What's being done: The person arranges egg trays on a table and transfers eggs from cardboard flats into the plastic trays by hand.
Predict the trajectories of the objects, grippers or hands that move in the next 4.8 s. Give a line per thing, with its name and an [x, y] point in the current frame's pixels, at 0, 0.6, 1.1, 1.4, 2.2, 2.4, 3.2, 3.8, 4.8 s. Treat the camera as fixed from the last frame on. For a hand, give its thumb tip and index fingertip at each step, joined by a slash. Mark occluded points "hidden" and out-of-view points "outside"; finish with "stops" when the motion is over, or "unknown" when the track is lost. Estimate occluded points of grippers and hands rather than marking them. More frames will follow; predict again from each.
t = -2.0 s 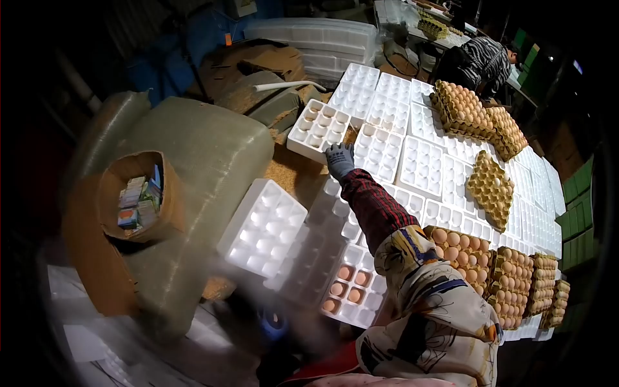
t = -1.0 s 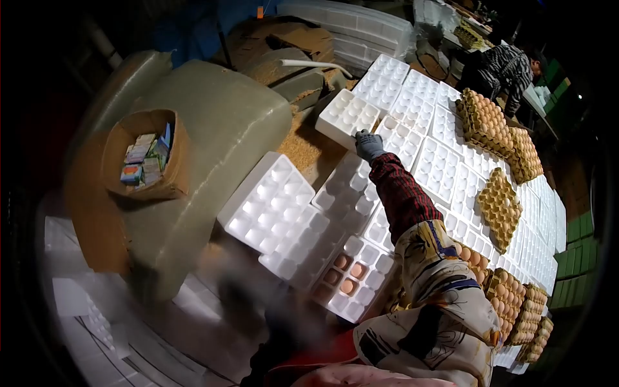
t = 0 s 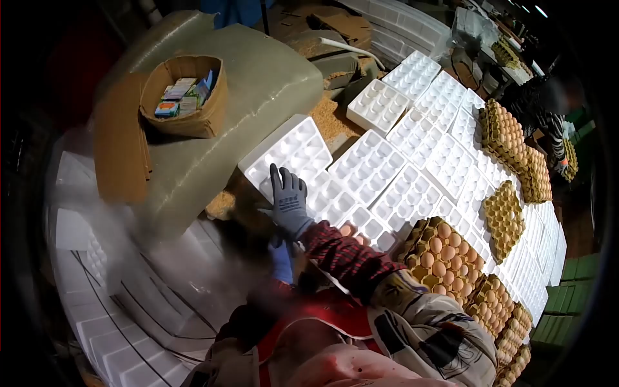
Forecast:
white plastic egg tray: [287, 158] [323, 129] [331, 128] stops
white plastic egg tray: hidden hidden hidden hidden hidden hidden [88, 262] [278, 176] [282, 166]
left hand: [278, 231]/[283, 232] [293, 203]/[279, 188] [300, 211]/[286, 195] [295, 207]/[282, 190] [341, 179]/[342, 168] [348, 254]/[351, 243] [116, 272]/[100, 260] [249, 225]/[266, 214] [260, 202]/[263, 195]
right hand: [259, 205]/[275, 164] [312, 153]/[312, 133] [308, 144]/[305, 136] [310, 151]/[308, 144] [426, 297]/[435, 283] [396, 321]/[405, 306] [339, 308]/[335, 290] [362, 319]/[364, 301] [354, 337]/[364, 322]

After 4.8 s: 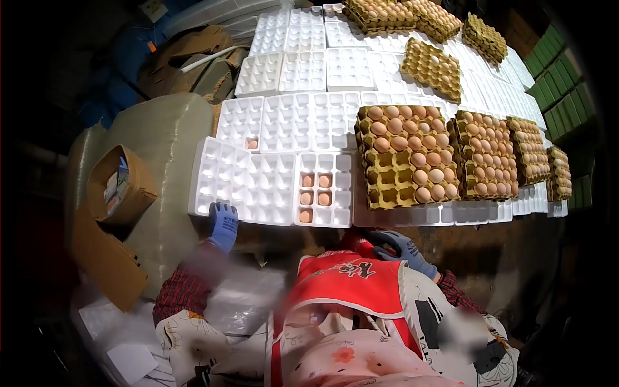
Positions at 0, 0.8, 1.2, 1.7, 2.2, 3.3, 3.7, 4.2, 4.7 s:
brown egg: [423, 194] [426, 182] [427, 176] [362, 194] [306, 208] hidden hidden hidden hidden
brown egg: [451, 191] [477, 171] [472, 160] [448, 154] hidden hidden hidden hidden hidden
pair of brown eggs: hidden hidden hidden hidden hidden hidden hidden [382, 134] [290, 162]
pair of brown eggs: hidden hidden hidden hidden hidden hidden hidden [429, 133] [334, 147]
left hand: [229, 217]/[227, 211] [428, 186]/[421, 175] [422, 186]/[423, 165] [434, 197]/[436, 184] [324, 221]/[315, 210] [423, 172]/[421, 154] [420, 147]/[418, 141] [388, 145]/[386, 128] [296, 166]/[284, 159]
right hand: [373, 253]/[370, 234] [470, 176]/[466, 167] [467, 166]/[460, 152] [451, 162]/[446, 146] [341, 197]/[332, 190] [439, 187]/[436, 171] [435, 165]/[434, 155] [436, 141]/[431, 131] [339, 150]/[334, 136]

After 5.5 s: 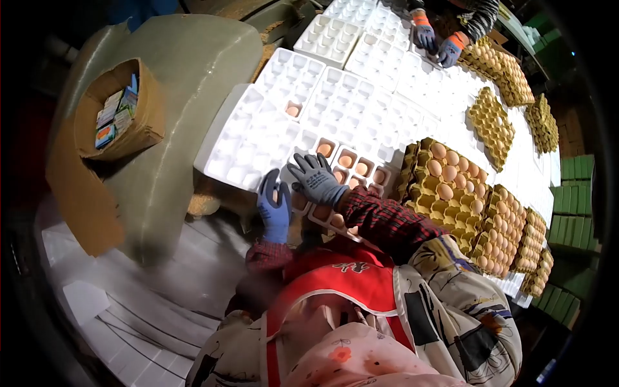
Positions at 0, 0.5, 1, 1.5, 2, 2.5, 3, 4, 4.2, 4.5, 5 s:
pair of brown eggs: hidden hidden [461, 164] [471, 162] [386, 158] [300, 159] [280, 151] hidden hidden hidden hidden
pair of brown eggs: hidden [448, 199] [487, 209] [487, 193] [495, 167] [327, 135] hidden hidden hidden hidden hidden
small pale egg: [469, 186] [469, 186] [469, 186] [469, 186] [469, 186] [469, 186] [469, 186] [487, 181] [490, 180] hidden hidden
pair of brown eggs: hidden hidden hidden hidden hidden hidden hidden hidden hidden [442, 131] [454, 157]
left hand: [283, 184]/[278, 173] [391, 178]/[394, 162] [469, 176]/[467, 160] [477, 175]/[475, 153] [446, 171]/[450, 161] [308, 162]/[298, 152] [283, 168]/[279, 157] [441, 167]/[455, 147] [441, 159]/[448, 149] [454, 140]/[450, 127] [468, 153]/[466, 148]
right hand: [296, 185]/[292, 165] [448, 211]/[457, 194] [485, 215]/[490, 202] [486, 200]/[492, 185] [495, 175]/[494, 159] [328, 143]/[328, 123] [278, 137]/[276, 116] [471, 195]/[472, 187] [498, 183]/[495, 177] [502, 164]/[500, 151] [480, 177]/[482, 163]

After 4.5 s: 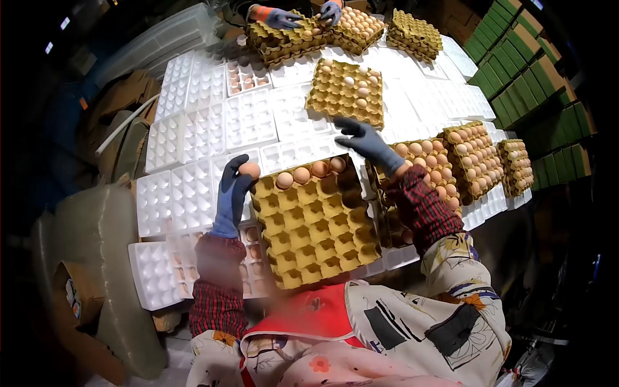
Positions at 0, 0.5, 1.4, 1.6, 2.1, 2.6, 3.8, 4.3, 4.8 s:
yellow cardboard egg flat: [313, 221] [313, 221] [313, 221] [313, 221] [313, 221] [312, 221] [445, 161] stops
pair of brown eggs: [249, 170] [272, 185] [181, 255] [176, 218] [189, 221] stops
pair of brown eggs: [329, 166] [322, 168] [233, 185] [193, 216] hidden hidden hidden hidden hidden
pair of brown eggs: hidden hidden hidden hidden hidden hidden [291, 270] [267, 260] [232, 245]
pair of brown eggs: hidden hidden hidden hidden hidden hidden [330, 238] [335, 218] [304, 223]
left hand: [254, 175]/[251, 161] [267, 178]/[275, 168] [173, 256]/[170, 249] [177, 222]/[169, 210] [194, 235]/[185, 226] [277, 229]/[258, 206] [300, 274]/[293, 259] [272, 265]/[267, 244] [238, 251]/[227, 238]
right hand: [345, 135]/[339, 122] [325, 173]/[316, 159] [239, 195]/[230, 180] [197, 221]/[190, 212] [195, 193]/[194, 179] [358, 218]/[369, 192] [321, 251]/[318, 234] [322, 231]/[314, 206] [311, 227]/[302, 212]

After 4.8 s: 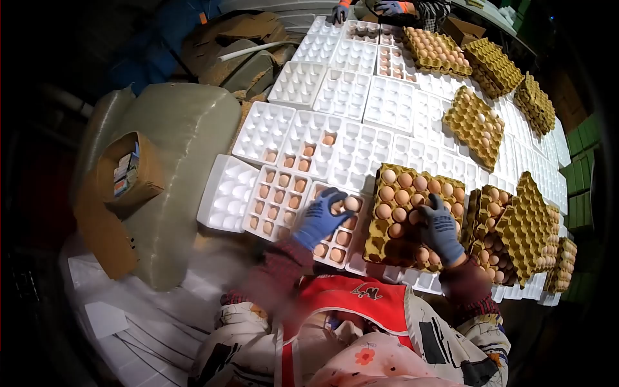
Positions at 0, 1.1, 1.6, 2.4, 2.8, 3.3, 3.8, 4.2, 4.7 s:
pair of brown eggs: hidden hidden hidden hidden [382, 194] [321, 142] hidden hidden hidden
pair of brown eggs: hidden hidden hidden hidden [426, 182] [430, 170] [363, 155] [294, 126] [285, 115]
left hand: [349, 212]/[343, 195] [258, 115]/[251, 113] [276, 122]/[265, 115] [400, 226]/[404, 209] [389, 206]/[393, 183] [327, 150]/[319, 136] [266, 114]/[263, 109] [264, 104]/[260, 98] [263, 111]/[257, 106]
right hand: [422, 223]/[421, 207] [269, 122]/[275, 116] [337, 260]/[334, 243] [414, 209]/[418, 199] [430, 185]/[430, 172] [427, 180]/[430, 166] [364, 169]/[362, 146] [293, 133]/[299, 122] [286, 108]/[294, 100]

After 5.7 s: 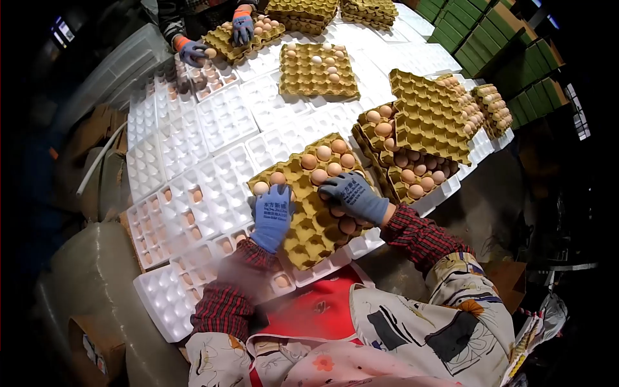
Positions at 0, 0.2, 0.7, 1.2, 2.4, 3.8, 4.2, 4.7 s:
pair of brown eggs: [269, 184] [268, 187] [253, 181] [250, 193] hidden hidden hidden hidden
pair of brown eggs: hidden [333, 183] [324, 157] [306, 158] [176, 188] hidden hidden hidden
pair of brown eggs: hidden hidden hidden hidden hidden [329, 208] [224, 209] [154, 208]
brown egg: hidden hidden hidden hidden hidden [369, 191] [346, 185] [343, 192]
left hand: [294, 205]/[286, 191] [273, 190]/[268, 180] [253, 180]/[247, 163] [249, 205]/[235, 193] [180, 212]/[171, 206] [337, 218]/[330, 194] [339, 213]/[333, 200] [173, 212]/[160, 209]
right hand: [333, 203]/[324, 193] [338, 186]/[330, 176] [328, 165]/[315, 150] [311, 155]/[308, 152] [185, 216]/[177, 198] [375, 198]/[367, 183] [360, 204]/[351, 194] [351, 201]/[341, 182]

